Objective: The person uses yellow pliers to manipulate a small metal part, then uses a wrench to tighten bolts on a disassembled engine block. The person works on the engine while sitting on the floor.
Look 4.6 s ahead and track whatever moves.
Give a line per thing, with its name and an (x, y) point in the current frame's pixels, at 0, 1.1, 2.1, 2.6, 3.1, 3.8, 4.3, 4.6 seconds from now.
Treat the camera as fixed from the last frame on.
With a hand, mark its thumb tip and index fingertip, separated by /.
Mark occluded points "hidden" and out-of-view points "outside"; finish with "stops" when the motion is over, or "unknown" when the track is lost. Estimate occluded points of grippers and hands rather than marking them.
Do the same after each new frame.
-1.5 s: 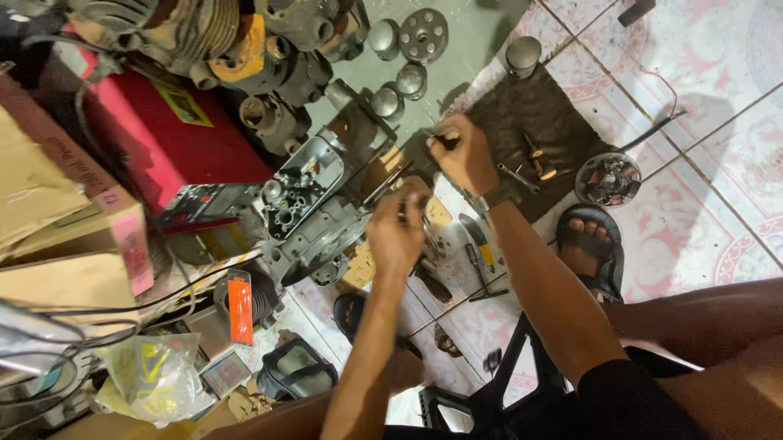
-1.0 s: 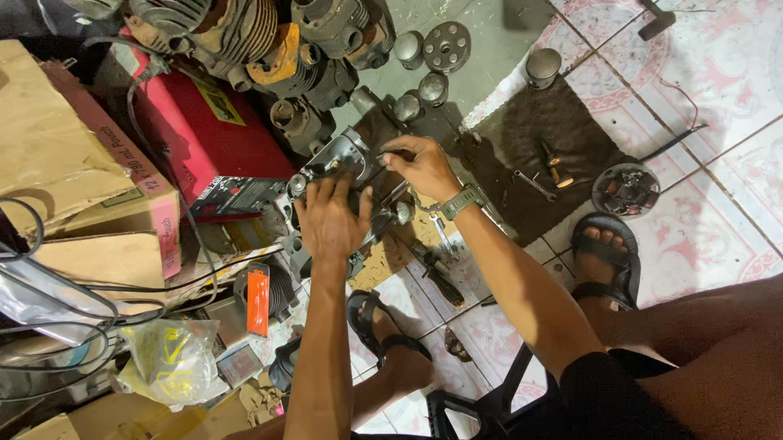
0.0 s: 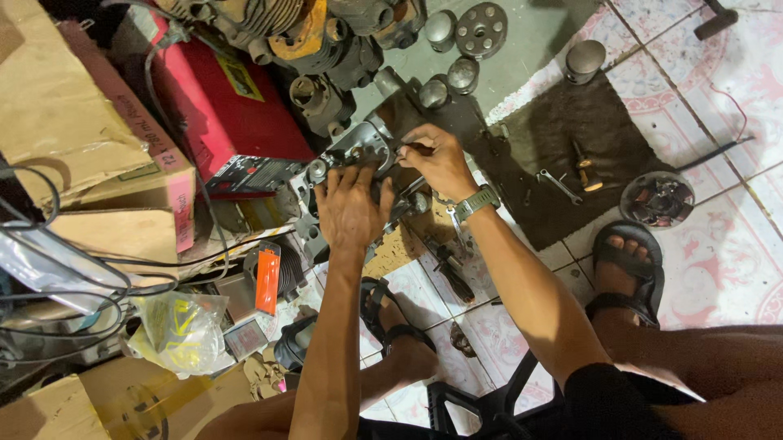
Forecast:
small silver wrench: (559, 186) (559, 186) (559, 186) (559, 186) (559, 186) (556, 183) (518, 176) (493, 171)
right hand: (400, 152)/(398, 140) (399, 151)/(397, 146) (398, 136)/(411, 162) (545, 117)/(549, 137) (596, 122)/(595, 143) (556, 186)/(565, 180) stops

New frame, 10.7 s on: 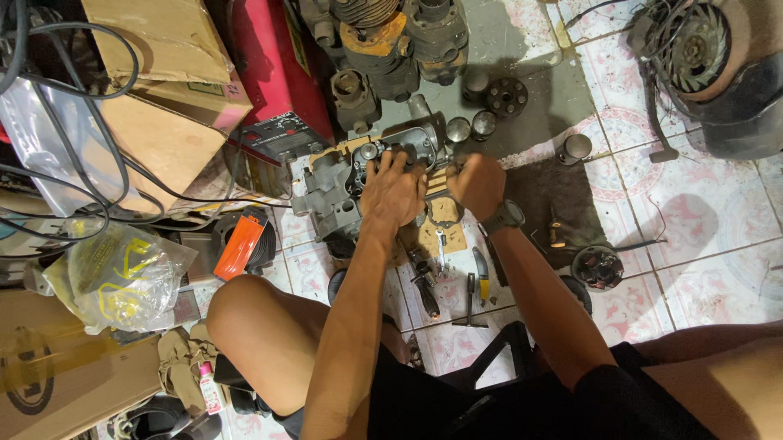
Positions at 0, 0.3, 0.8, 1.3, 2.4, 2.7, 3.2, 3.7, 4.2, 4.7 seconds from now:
small silver wrench: (456, 169) (463, 175) (474, 185) (460, 187) (449, 148) (474, 128) (463, 179) (461, 181) (456, 118) (467, 133)
right hand: (454, 171)/(461, 170) (473, 145)/(475, 147) (463, 174)/(474, 177) (453, 180)/(462, 183) (444, 146)/(446, 155) (463, 127)/(466, 140) (454, 174)/(453, 170) (453, 176)/(453, 167) (439, 132)/(447, 145) (456, 135)/(467, 140)

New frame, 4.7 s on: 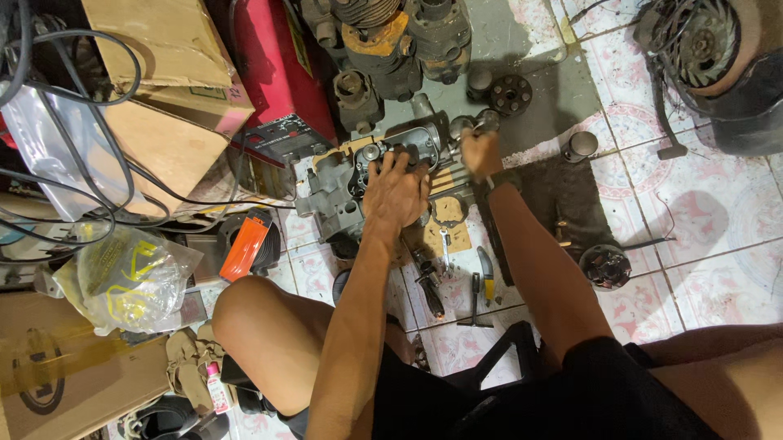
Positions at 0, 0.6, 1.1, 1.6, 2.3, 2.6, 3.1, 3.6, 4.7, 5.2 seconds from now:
small silver wrench: (471, 131) (471, 148) (470, 170) (466, 187) (460, 191) (457, 191) (454, 183) (458, 164) (485, 156) (467, 184)
left hand: (425, 175)/(420, 180) (418, 189)/(413, 191) (427, 177)/(414, 189) stops
right hand: (460, 133)/(472, 138) (439, 182)/(426, 172) (458, 162)/(458, 155) (457, 180)/(455, 171) (454, 186)/(451, 176) (451, 188)/(450, 174) (452, 186)/(452, 171) (447, 159)/(451, 152) (469, 157)/(469, 163) (455, 180)/(459, 168)

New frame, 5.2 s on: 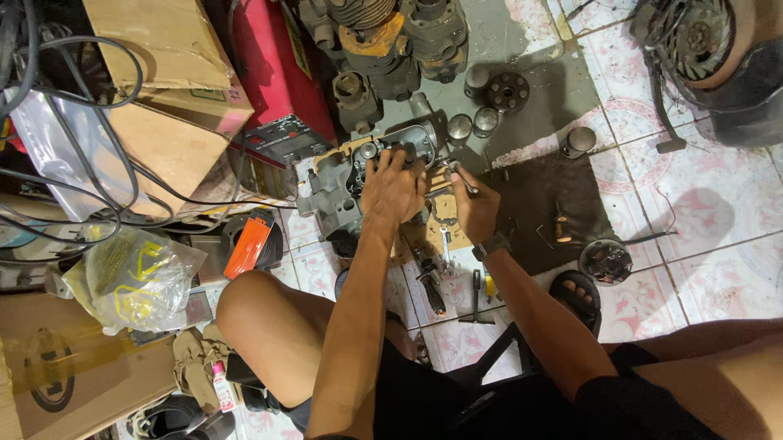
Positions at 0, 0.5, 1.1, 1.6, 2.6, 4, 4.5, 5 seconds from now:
small silver wrench: (464, 180) (457, 183) (454, 178) (456, 167) (474, 132) (454, 175) (463, 154) (450, 135)
right hand: (452, 176)/(456, 164) (448, 178)/(452, 169) (447, 180)/(449, 176) (445, 164)/(447, 159) (461, 138)/(463, 146) (447, 174)/(452, 170) (450, 152)/(465, 139) (439, 137)/(439, 133)

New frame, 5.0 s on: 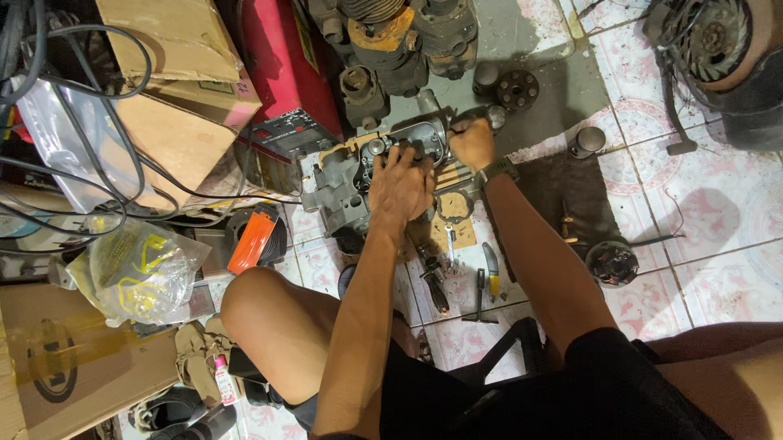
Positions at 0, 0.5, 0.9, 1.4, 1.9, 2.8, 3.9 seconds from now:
small silver wrench: (458, 132) (477, 131) (471, 181) (463, 184) (460, 182) (470, 157) (483, 175)
right hand: (446, 134)/(447, 130) (473, 129)/(481, 133) (463, 179)/(470, 179) (457, 186)/(465, 192) (456, 182)/(464, 186) (460, 154)/(468, 151) (469, 169)/(475, 165)

